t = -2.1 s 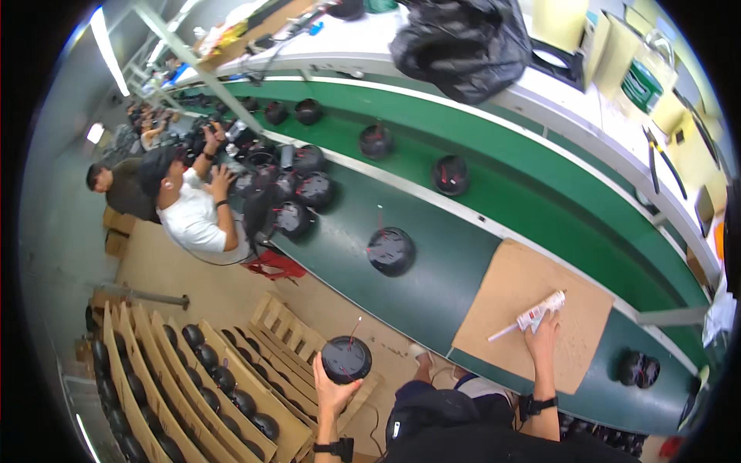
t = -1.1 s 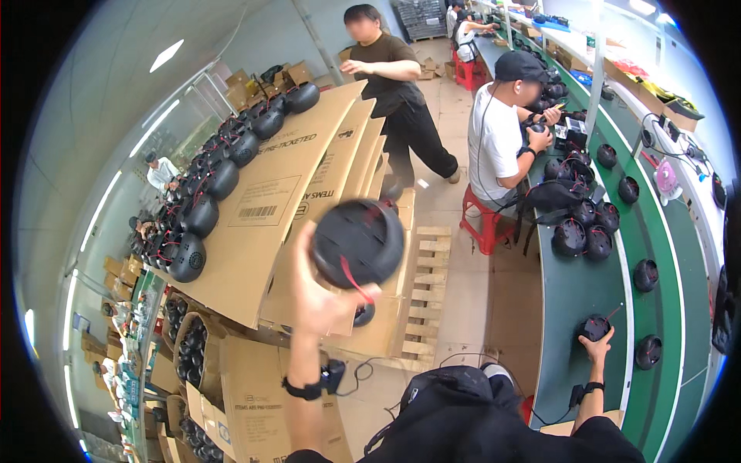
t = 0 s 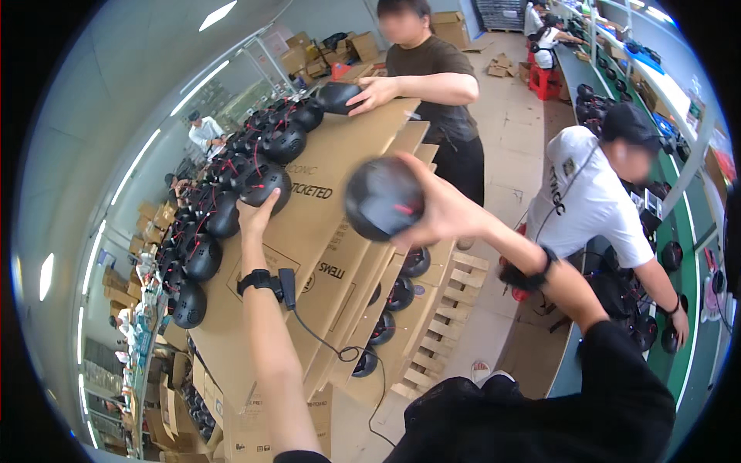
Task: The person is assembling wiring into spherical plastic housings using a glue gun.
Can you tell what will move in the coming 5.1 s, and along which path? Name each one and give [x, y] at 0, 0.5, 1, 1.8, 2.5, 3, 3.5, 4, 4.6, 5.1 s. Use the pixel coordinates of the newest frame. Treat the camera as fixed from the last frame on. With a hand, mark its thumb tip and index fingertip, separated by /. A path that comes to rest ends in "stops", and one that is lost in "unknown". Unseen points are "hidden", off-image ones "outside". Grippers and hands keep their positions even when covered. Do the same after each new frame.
black spherical housing with wires: [263, 185] [268, 189] [284, 184] hidden hidden hidden hidden hidden hidden hidden
black spherical housing with wires: [384, 199] [308, 150] [327, 146] hidden hidden hidden hidden hidden hidden hidden
left hand: [280, 191]/[250, 195] [283, 195]/[239, 202] [437, 383]/[448, 369] [502, 450]/[504, 448] outside outside outside outside outside outside
right hand: [406, 243]/[406, 157] [306, 165]/[328, 116] [496, 378]/[499, 380] outside outside outside outside outside outside outside

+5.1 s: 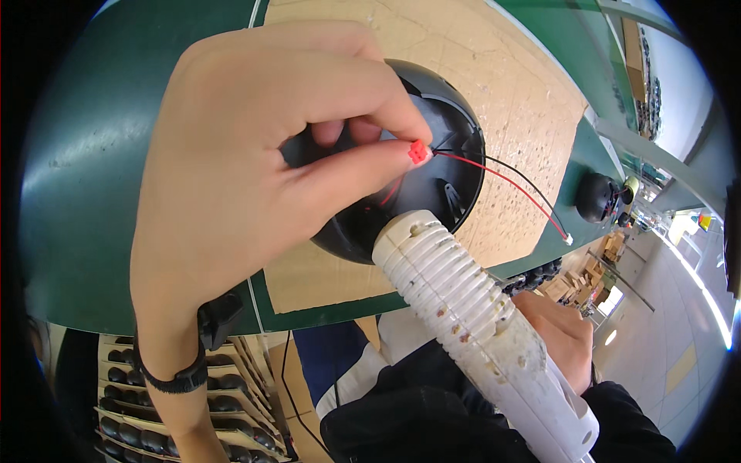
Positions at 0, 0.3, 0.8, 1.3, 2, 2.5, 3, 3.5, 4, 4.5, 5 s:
white hot glue gun: [492, 336] [501, 339] [506, 331] [559, 321] [536, 294] [525, 302] [533, 293] [529, 302] [670, 249] [540, 174] [579, 170]
black spherical housing with wires: [384, 162] [384, 162] [384, 162] [384, 162] [384, 162] [384, 162] [384, 162] [384, 162] [247, 195] [56, 258] [56, 258]
left hand: [375, 152]/[401, 138] [377, 146]/[407, 128] [301, 290]/[314, 251] [340, 224]/[362, 136] [446, 111]/[468, 100] [453, 103]/[481, 96] [349, 183]/[403, 168] [273, 208]/[374, 69] [277, 270]/[138, 157] unknown
right hand: [490, 364]/[500, 331] [499, 365]/[506, 339] [501, 359]/[508, 332] [526, 357]/[529, 321] [511, 334]/[519, 303] [513, 342]/[522, 312] [518, 339]/[528, 308] [514, 344]/[524, 311] [625, 307]/[601, 248] [501, 231]/[480, 191] [515, 228]/[495, 190]

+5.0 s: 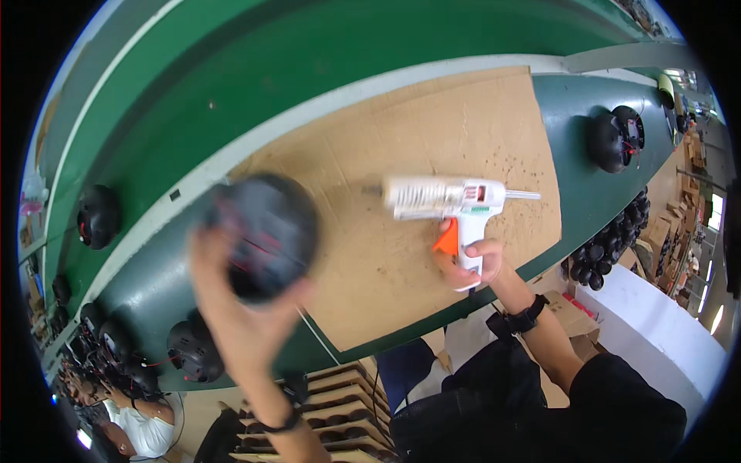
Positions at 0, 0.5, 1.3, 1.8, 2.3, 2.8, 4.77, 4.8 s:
white hot glue gun: [454, 203] [578, 306] [456, 365] [469, 360] [493, 369] [492, 379] [520, 262] [484, 266]
black spherical housing with wires: [262, 237] [350, 291] [337, 302] [337, 302] [337, 302] [337, 302] [344, 316] [337, 325]
left hand: [306, 271]/[228, 224] [328, 324]/[328, 312] [316, 294]/[313, 289] [314, 336]/[309, 326] [303, 328]/[299, 313] [382, 292]/[376, 285] [371, 348]/[294, 299] [367, 355]/[287, 315]
right hand: [474, 252]/[440, 230] [534, 352]/[504, 328] [435, 371]/[430, 351] [438, 370]/[438, 352] [448, 381]/[442, 359] [461, 387]/[458, 362] [512, 313]/[501, 276] [500, 291]/[489, 255]

